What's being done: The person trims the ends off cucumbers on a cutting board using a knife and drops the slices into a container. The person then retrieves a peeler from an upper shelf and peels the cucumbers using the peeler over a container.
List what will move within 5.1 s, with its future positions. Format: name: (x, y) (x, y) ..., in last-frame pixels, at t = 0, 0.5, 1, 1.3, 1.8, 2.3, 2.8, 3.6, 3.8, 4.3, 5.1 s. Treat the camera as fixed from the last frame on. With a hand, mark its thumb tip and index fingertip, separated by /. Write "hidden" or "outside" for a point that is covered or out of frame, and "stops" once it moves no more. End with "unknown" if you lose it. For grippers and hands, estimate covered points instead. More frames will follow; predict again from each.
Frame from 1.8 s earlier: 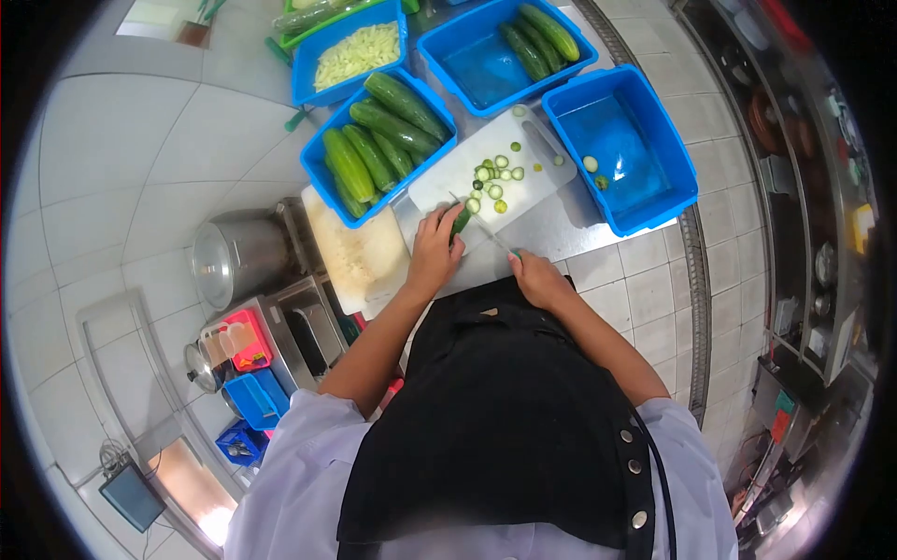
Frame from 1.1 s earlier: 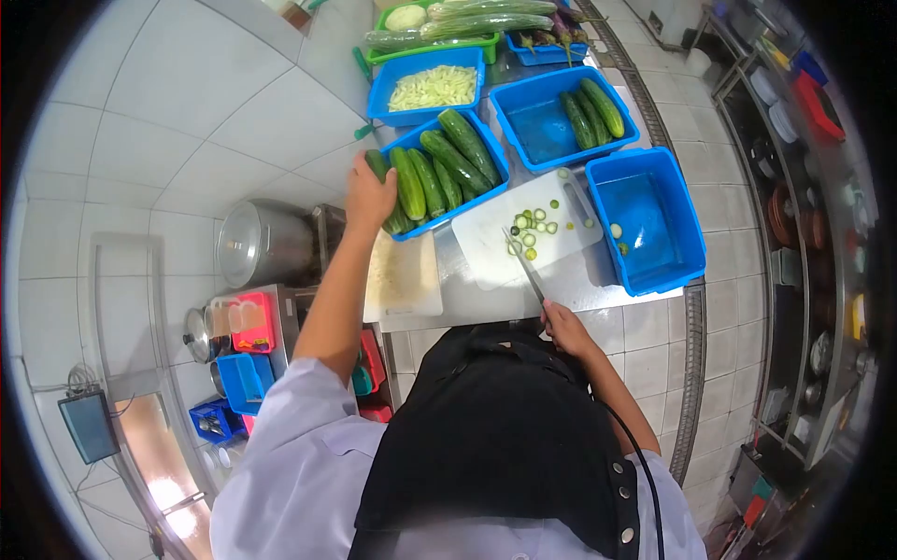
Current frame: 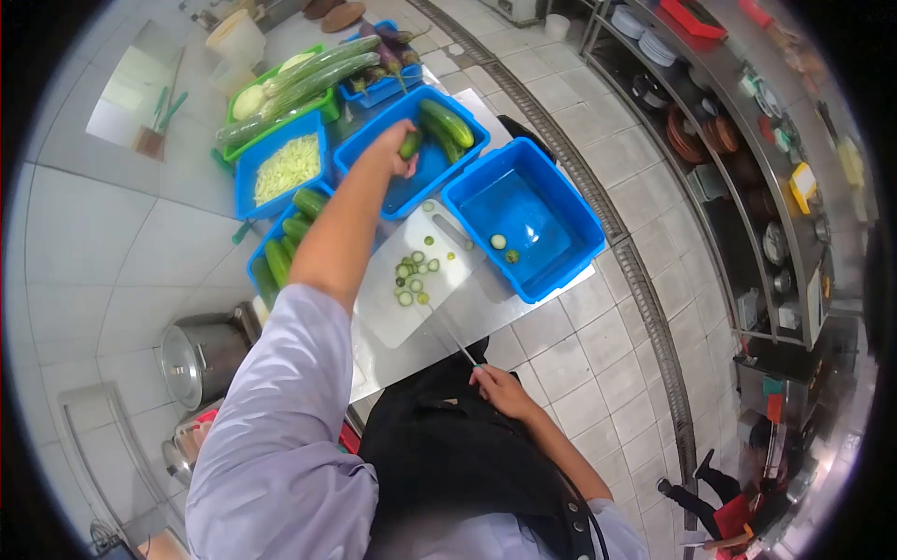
green-handled knife: (454, 340) (452, 318) (422, 329) (426, 334) (423, 328) (432, 317) (418, 337) (418, 325) (419, 327) (412, 318) (440, 329)
dark green cucumber: (411, 143) (369, 316) (360, 327) (366, 326) (367, 329) (377, 326) (368, 321) (370, 321) (370, 319) (286, 254) (308, 252)
left hand: (423, 133)/(418, 144) (377, 335)/(361, 310) (379, 323)/(380, 303) (384, 324)/(388, 302) (381, 326)/(389, 302) (361, 315)/(337, 300) (377, 334)/(378, 305) (378, 332)/(379, 301) (377, 336)/(377, 305) (299, 256)/(271, 242) (463, 111)/(452, 128)
right hand: (476, 371)/(474, 385) (465, 345)/(474, 353) (445, 356)/(449, 353) (446, 358)/(453, 357) (442, 350)/(452, 354) (442, 337)/(446, 342) (439, 359)/(447, 362) (440, 339)/(452, 348) (438, 341)/(451, 346) (437, 340)/(448, 345) (465, 347)/(474, 367)

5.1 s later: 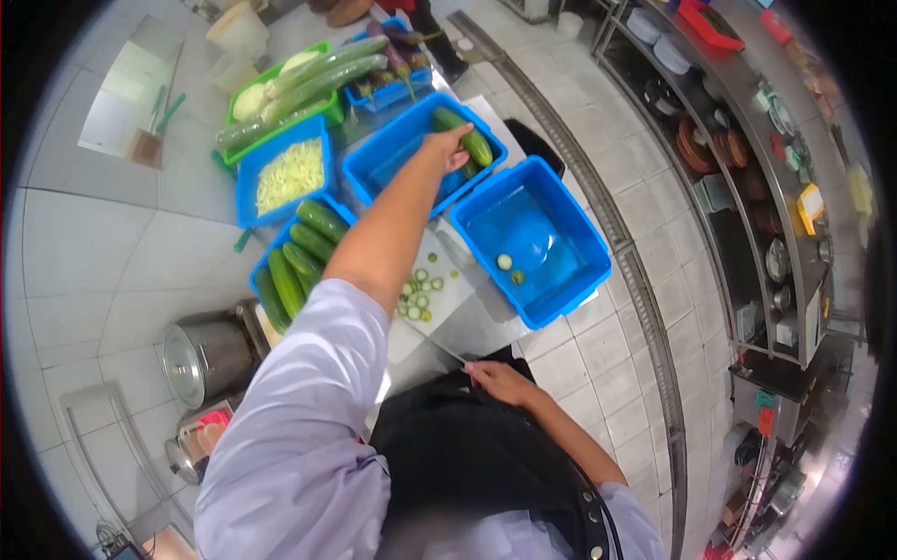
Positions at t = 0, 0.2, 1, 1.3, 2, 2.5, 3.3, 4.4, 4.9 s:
green-handled knife: (443, 347) (444, 354) (432, 332) (429, 344) (422, 340) (441, 345) (433, 348) (434, 330) (452, 338)
light green cucumber: (465, 137) (424, 142) (369, 331) (376, 334) (373, 326) (376, 320) (382, 327) (300, 278) (300, 278)
dark green cucumber: (465, 162) (465, 162) (465, 162) (465, 162) (465, 162) (465, 162) (465, 162) (465, 162) (448, 144)
left hand: (473, 122)/(461, 137) (420, 131)/(429, 136) (374, 340)/(365, 315) (388, 337)/(389, 319) (384, 330)/(376, 309) (397, 345)/(398, 322) (391, 339)/(396, 312) (329, 205)/(303, 198) (455, 134)/(442, 144)
right hand: (467, 367)/(475, 383) (461, 369)/(469, 374) (453, 360)/(461, 366) (452, 370)/(457, 369) (441, 361)/(450, 360) (455, 372)/(461, 371) (453, 370)/(461, 375) (461, 352)/(465, 371) (469, 367)/(473, 368)

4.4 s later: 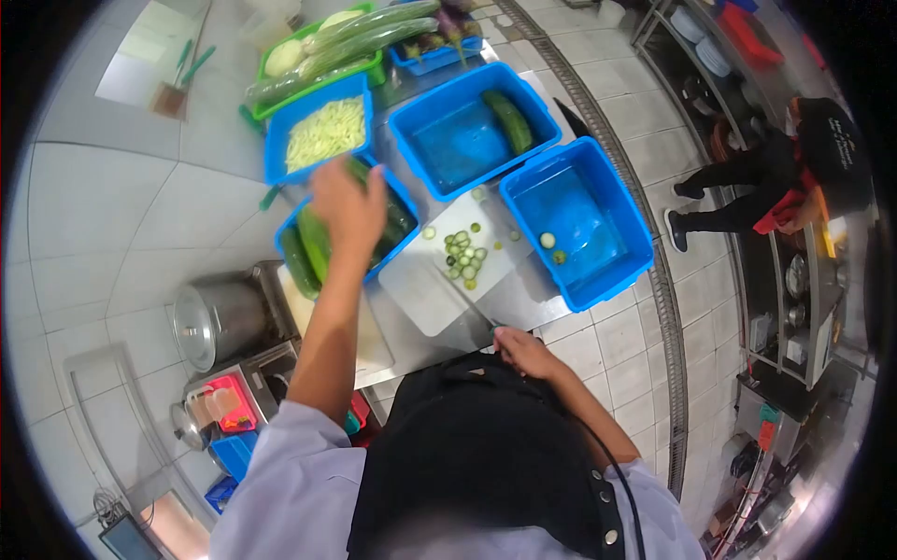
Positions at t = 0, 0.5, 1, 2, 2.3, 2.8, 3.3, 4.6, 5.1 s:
green-handled knife: (471, 304) (488, 314) (489, 313) (466, 319) (466, 311) (463, 314) (458, 308) (459, 320) (468, 321)
dark green cucumber: (509, 122) (496, 115) (401, 309) (402, 298) (402, 299) (400, 301) (401, 298) (413, 316) (416, 312)
left hand: (375, 162)/(345, 153) (504, 105)/(489, 115) (408, 321)/(402, 289) (420, 301)/(427, 279) (421, 301)/(427, 279) (421, 300)/(425, 281) (420, 303)/(422, 276) (432, 311)/(423, 292) (433, 308)/(427, 290)
right hand: (498, 329)/(498, 349) (504, 345)/(506, 347) (502, 341)/(508, 340) (486, 346)/(485, 336) (482, 337)/(483, 337) (483, 341)/(491, 343) (475, 330)/(485, 331) (480, 347)/(484, 345) (489, 343)/(495, 343)

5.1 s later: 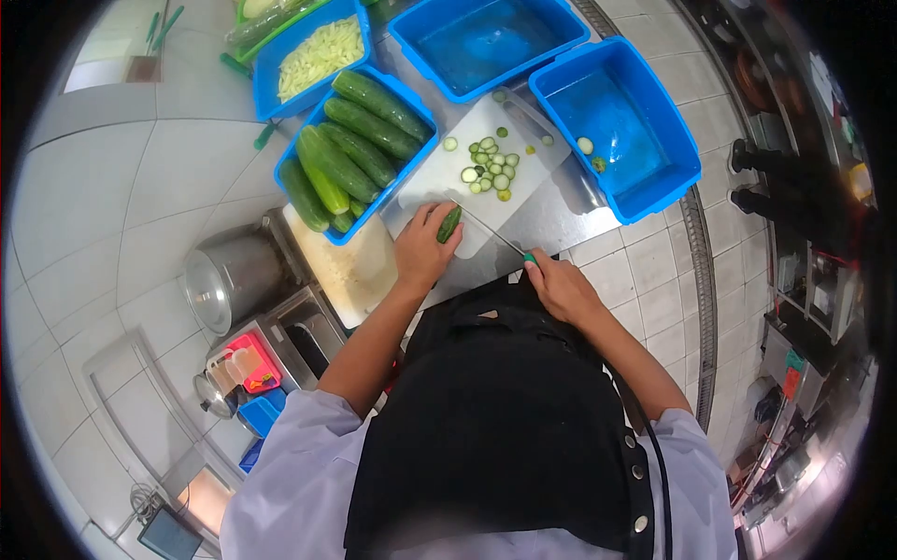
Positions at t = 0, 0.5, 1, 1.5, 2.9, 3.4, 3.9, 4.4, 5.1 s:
green-handled knife: (503, 238) (484, 227) (477, 224) (482, 241) (507, 154) (490, 129) (477, 152) (672, 106) (626, 17)
white cutting board: (481, 171) (481, 171) (481, 171) (481, 171) (480, 214) (480, 216) (500, 236) (567, 199) (672, 104)
dark green cucumber: (442, 232) (442, 233) (378, 254) (364, 102) (376, 106) stops
pile of cucumber end slices: (491, 168) (491, 168) (491, 168) (491, 168) (488, 206) (490, 202) (514, 226) (581, 194) (611, 132)
left hand: (461, 227)/(453, 206) (461, 227)/(453, 208) (379, 214)/(351, 194) (395, 91)/(348, 77) (475, 276)/(419, 255) (483, 288)/(486, 290) (483, 316)/(487, 305) (513, 313)/(519, 296) (603, 183)/(587, 178)
right hand: (529, 262)/(535, 263) (515, 252)/(524, 254) (516, 251)/(521, 267) (514, 264)/(518, 280) (542, 187)/(543, 169) (524, 160)/(534, 154) (525, 173)/(526, 155) (645, 116)/(653, 108) (693, 65)/(688, 41)

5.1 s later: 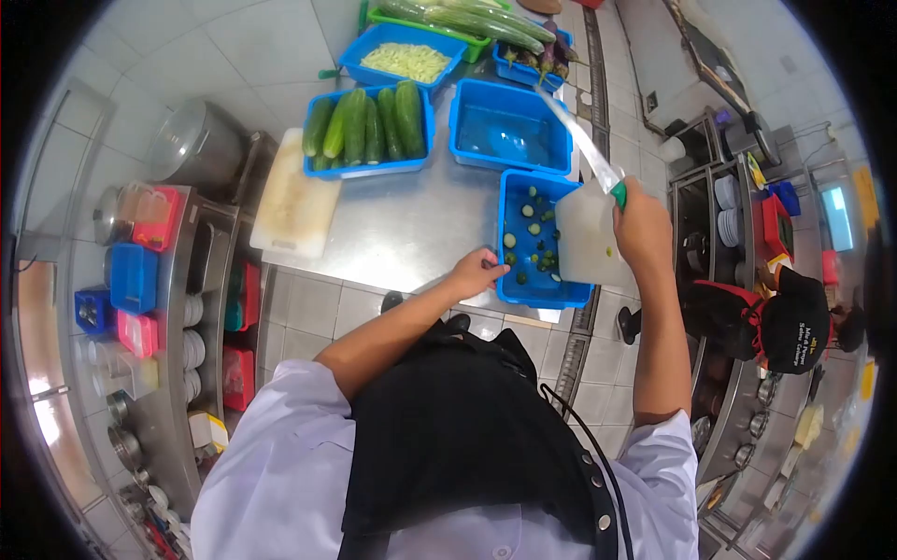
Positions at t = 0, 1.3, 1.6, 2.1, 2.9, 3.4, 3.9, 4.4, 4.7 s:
green-handled knife: (589, 151) (599, 232) (479, 276) (450, 259) (409, 213) (417, 179) hidden hidden hidden
white cutting board: (591, 235) (488, 216) (430, 244) (402, 249) (416, 223) (422, 226) (422, 226) hidden hidden
left hand: (507, 271)/(498, 264) (415, 263)/(438, 263) (399, 270)/(412, 272) (367, 260)/(370, 236) (385, 273)/(398, 240) (389, 280)/(393, 256) (537, 400)/(517, 388) (579, 344)/(577, 342) (642, 321)/(634, 315)
right hand: (618, 205)/(625, 190) (539, 251)/(557, 262) (469, 280)/(481, 289) (444, 297)/(458, 291) (451, 245)/(444, 225) (435, 245)/(431, 220) unknown

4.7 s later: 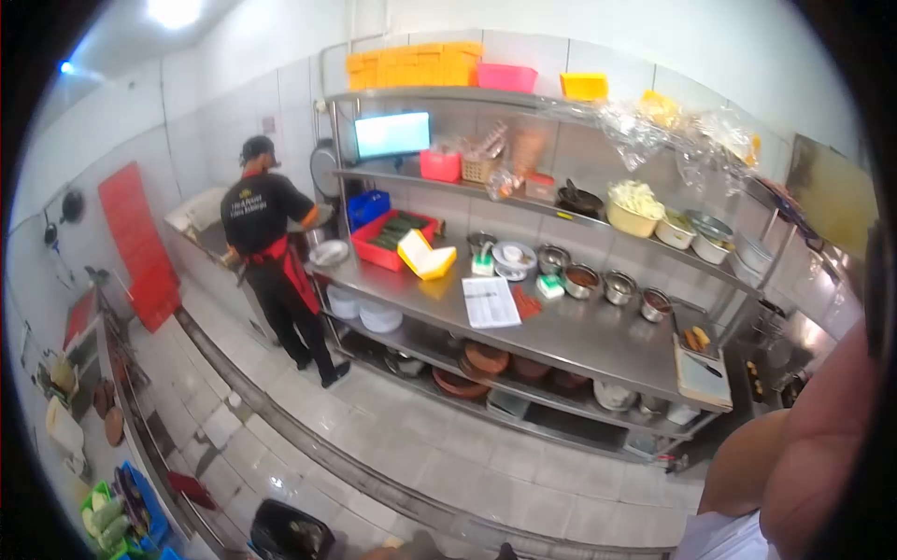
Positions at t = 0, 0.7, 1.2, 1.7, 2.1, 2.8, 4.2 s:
clear printed plastic bag: (448, 146) (448, 146) (448, 146) (448, 146) (446, 141) (464, 151) (443, 124)
white paper with red dots: (493, 141) (493, 141) (493, 141) (488, 133) (479, 141) (468, 137) (466, 136)
left hand: (405, 559)/(400, 559) (395, 483)/(393, 485) (419, 333)/(412, 346) (433, 150)/(433, 141) (438, 137)/(437, 135) (453, 167)/(455, 150) (446, 125)/(443, 119)

